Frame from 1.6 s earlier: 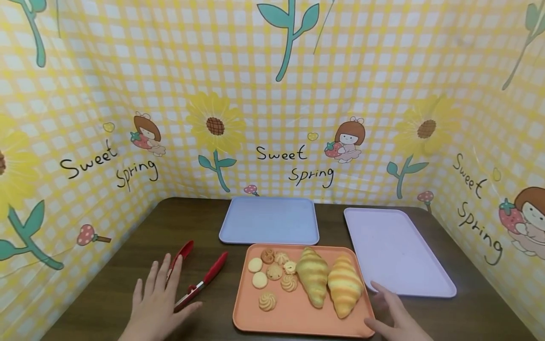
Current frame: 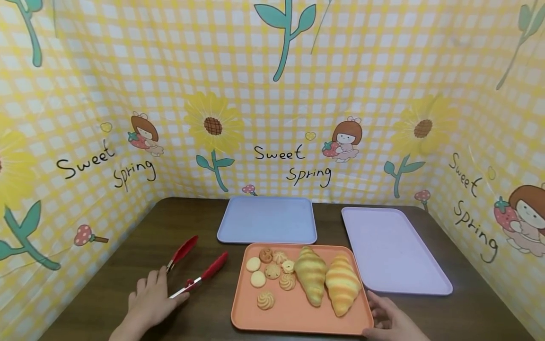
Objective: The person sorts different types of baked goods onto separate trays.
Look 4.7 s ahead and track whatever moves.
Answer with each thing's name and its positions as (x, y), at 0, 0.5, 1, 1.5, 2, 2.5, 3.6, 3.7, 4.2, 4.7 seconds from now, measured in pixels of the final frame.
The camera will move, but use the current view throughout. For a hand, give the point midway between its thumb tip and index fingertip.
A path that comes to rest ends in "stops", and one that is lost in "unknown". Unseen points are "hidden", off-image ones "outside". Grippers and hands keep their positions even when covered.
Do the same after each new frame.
red-tipped metal tongs: (180, 283) (191, 267) (218, 264) (243, 275) (255, 266) (265, 262) (272, 257) stops
left hand: (171, 277) (185, 263) (214, 262) (237, 274) (247, 266) (256, 260) (261, 254) (262, 254) (259, 255) (257, 256)

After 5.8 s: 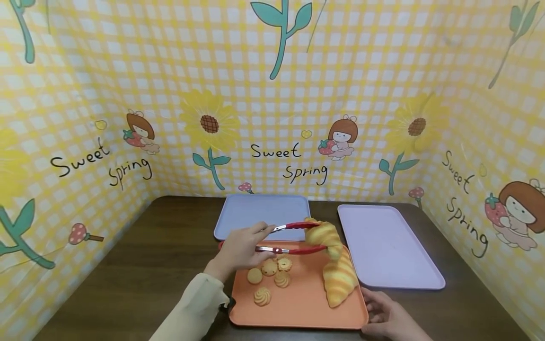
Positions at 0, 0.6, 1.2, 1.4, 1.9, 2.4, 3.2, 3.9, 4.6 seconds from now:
red-tipped metal tongs: (279, 240) (306, 234) (335, 232) (342, 234) (349, 235) (349, 237) (349, 238) (335, 235) (304, 244)
greenish-brown croissant: (324, 237) (352, 233) (379, 237) (384, 239) (383, 237) (374, 239) stops
left hand: (267, 241) (295, 235) (322, 233) (329, 233) (336, 236) (335, 239) (338, 239) (323, 235) (294, 243)

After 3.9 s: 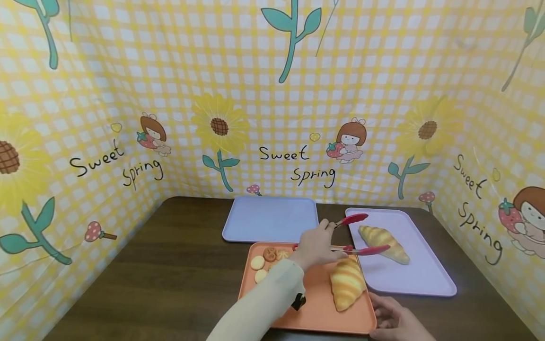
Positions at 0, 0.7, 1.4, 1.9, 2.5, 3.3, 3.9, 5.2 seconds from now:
red-tipped metal tongs: (343, 238) (311, 246) (303, 270) (304, 283) (305, 291) (306, 287) (303, 283) (328, 264)
orange-striped golden croissant: (347, 282) (347, 282) (347, 282) (347, 282) (347, 282) (346, 276) (345, 272) (376, 263)
left hand: (330, 237) (301, 245) (293, 268) (296, 282) (297, 291) (297, 289) (295, 285) (317, 265)

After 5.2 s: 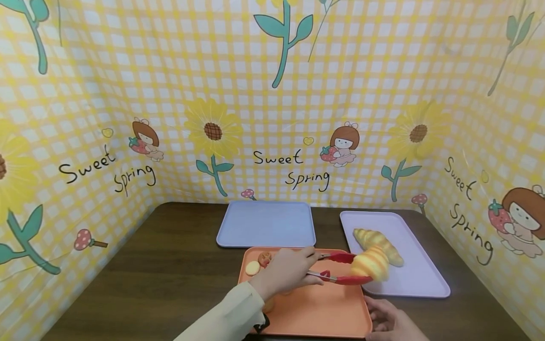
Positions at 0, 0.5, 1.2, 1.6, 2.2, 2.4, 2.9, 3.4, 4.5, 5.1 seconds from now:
red-tipped metal tongs: (323, 267) (337, 262) (343, 258) (344, 259) (343, 261) (342, 261) (339, 257) (328, 248) (296, 243) (276, 253)
orange-striped golden croissant: (370, 265) (384, 268) stops
left hand: (312, 269) (325, 265) (331, 259) (332, 260) (331, 261) (331, 261) (329, 256) (318, 248) (286, 245) (266, 255)

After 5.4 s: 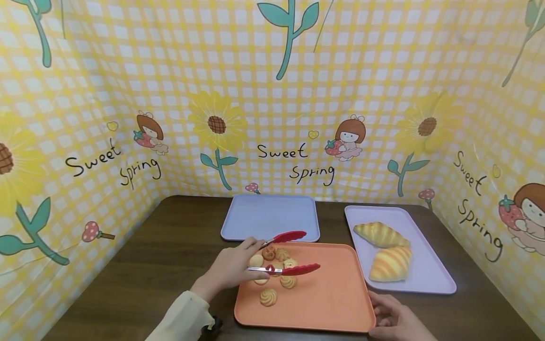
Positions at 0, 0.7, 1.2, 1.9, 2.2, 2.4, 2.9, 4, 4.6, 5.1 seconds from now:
red-tipped metal tongs: (268, 258) (253, 279) (251, 284) (251, 286) (248, 285) (249, 286) (250, 287) (249, 282) (254, 271) (256, 261)
swirl butter cookie: (288, 280) (288, 280) (288, 280) (288, 280) (288, 280) (288, 280) (288, 287) (288, 280) (292, 268) (292, 259)
left hand: (259, 257) (243, 279) (243, 285) (242, 287) (239, 286) (241, 287) (242, 288) (241, 284) (244, 271) (246, 262)

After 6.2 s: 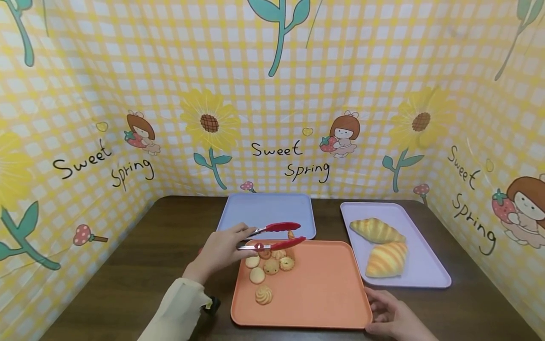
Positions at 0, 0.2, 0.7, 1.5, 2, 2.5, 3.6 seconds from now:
red-tipped metal tongs: (259, 240) (260, 235) (261, 225) (264, 218) (263, 219) stops
swirl butter cookie: (291, 235) (292, 230) (291, 218) (289, 210) (284, 213) stops
left hand: (248, 242) (250, 237) (251, 226) (255, 218) (255, 219) (255, 220) (250, 222)

